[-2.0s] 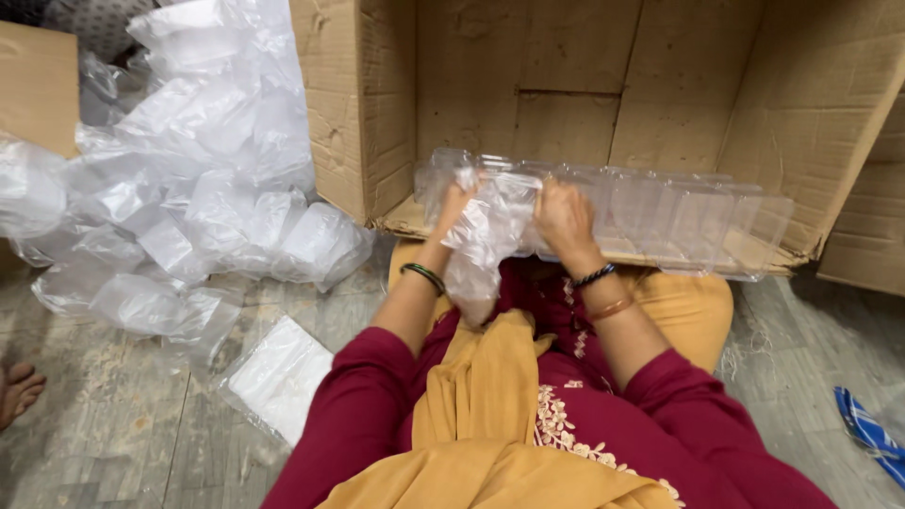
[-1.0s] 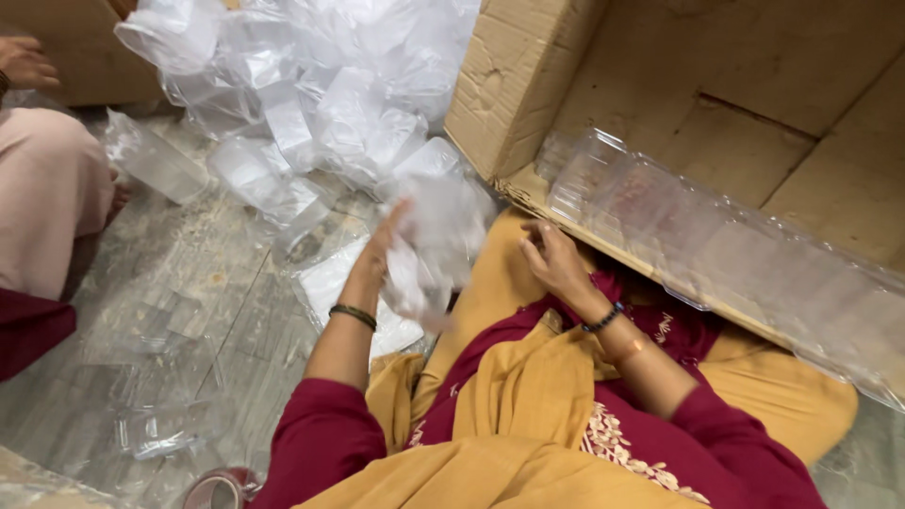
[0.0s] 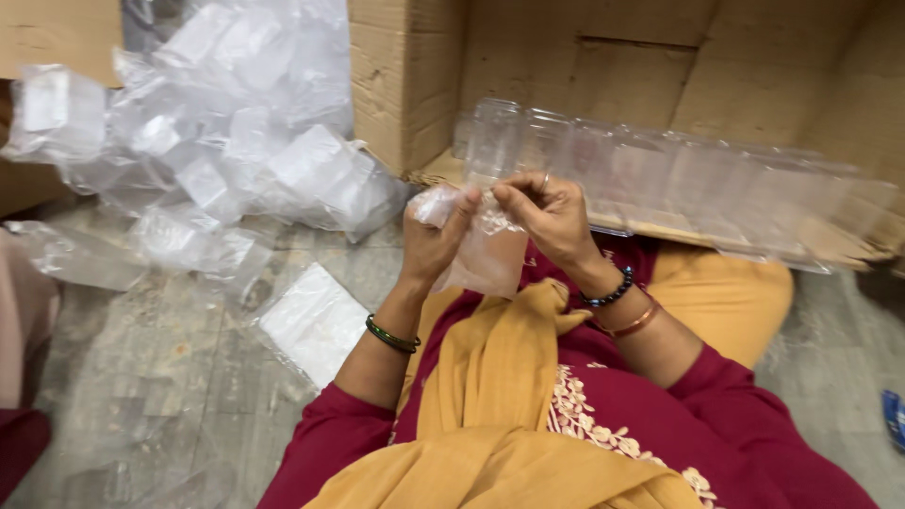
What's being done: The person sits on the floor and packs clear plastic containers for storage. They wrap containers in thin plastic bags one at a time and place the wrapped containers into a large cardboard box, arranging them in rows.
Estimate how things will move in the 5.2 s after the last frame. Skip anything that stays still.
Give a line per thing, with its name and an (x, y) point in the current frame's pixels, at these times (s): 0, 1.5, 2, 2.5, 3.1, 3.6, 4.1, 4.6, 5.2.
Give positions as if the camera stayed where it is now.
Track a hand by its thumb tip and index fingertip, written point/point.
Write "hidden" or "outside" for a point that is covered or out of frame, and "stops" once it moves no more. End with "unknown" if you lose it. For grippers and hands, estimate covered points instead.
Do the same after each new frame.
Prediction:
clear plastic container: hidden (471, 254) (301, 245) stops
thin plastic bag: (474, 240) (456, 281) (302, 248) stops
thin plastic bag: hidden hidden hidden (421, 238) (514, 247) (550, 243) stops
left hand: (475, 195)/(472, 209) (448, 245)/(462, 249) (311, 268)/(322, 276) (400, 210)/(393, 185) (515, 203)/(520, 212) (551, 217)/(551, 218) (567, 221)/(564, 219) (554, 211)/(558, 209) (557, 210)/(558, 217)
right hand: (505, 193)/(498, 191) (486, 255)/(480, 255) (434, 262)/(434, 254) (432, 214)/(423, 198) (546, 199)/(543, 204) (604, 207)/(603, 217) (590, 211)/(588, 220) (586, 206)/(584, 216) (582, 207)/(573, 215)

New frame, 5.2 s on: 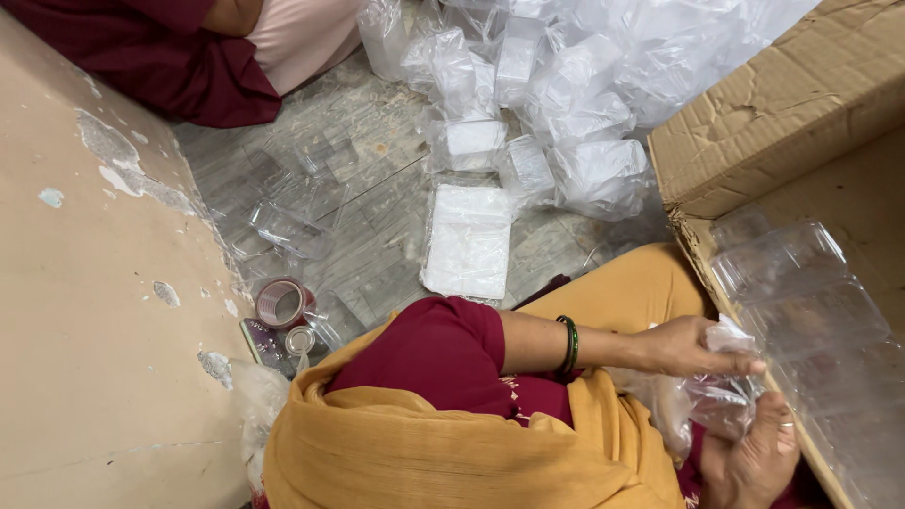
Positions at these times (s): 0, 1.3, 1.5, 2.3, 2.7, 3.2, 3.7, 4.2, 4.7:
clear plastic container: hidden hidden hidden outside outside (786, 414) (724, 381) (552, 243) (587, 258)
thin plastic bag: (707, 389) (763, 440) (751, 468) outside (862, 481) (731, 381) (678, 364) (545, 239) (581, 259)
thin plastic bag: hidden hidden hidden hidden hidden hidden hidden (452, 260) (536, 217)
left hand: (750, 373)/(736, 376) (741, 379)/(716, 379) (733, 379)/(725, 403) (866, 457)/(889, 469) (799, 431)/(818, 466) (636, 305)/(662, 328) (616, 298)/(640, 324) (512, 209)/(502, 218) (587, 195)/(581, 197)
right hand: (779, 400)/(761, 394) (764, 406)/(752, 403) (790, 457)/(782, 453) outside (851, 476)/(838, 464) (685, 336)/(704, 336) (711, 353)/(700, 353) outside (762, 358)/outside

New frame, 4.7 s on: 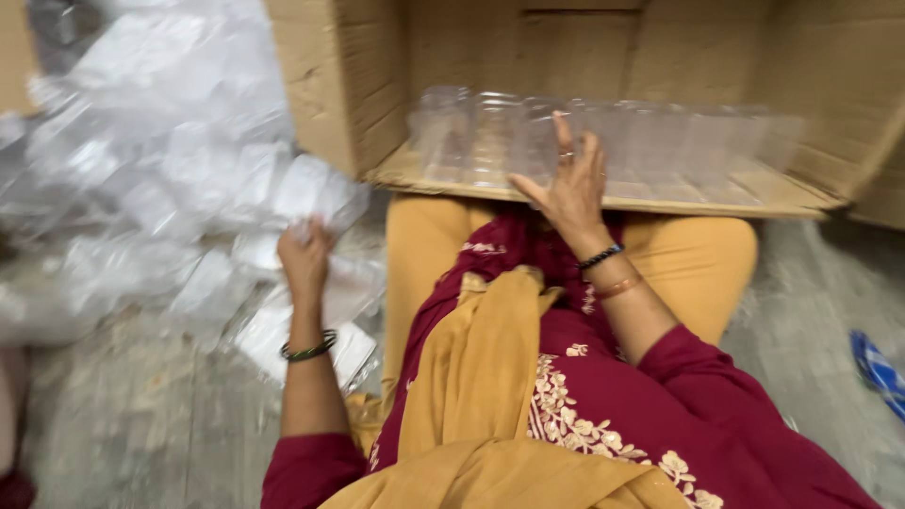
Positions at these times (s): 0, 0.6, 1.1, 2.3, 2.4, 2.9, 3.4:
thin plastic bag: (314, 276) (465, 221) (484, 237) (506, 245) (509, 243) (508, 240) (522, 277)
left hand: (323, 220)/(325, 223) (432, 164)/(463, 140) (489, 191)/(488, 173) (501, 192)/(498, 210) (505, 194)/(504, 209) (500, 196)/(501, 218) (480, 209)/(497, 207)
right hand: (516, 181)/(566, 112) (505, 187)/(508, 171) (516, 198)/(512, 183) (537, 203)/(531, 212) (538, 205)/(533, 209) (541, 197)/(535, 200) (596, 210)/(594, 197)

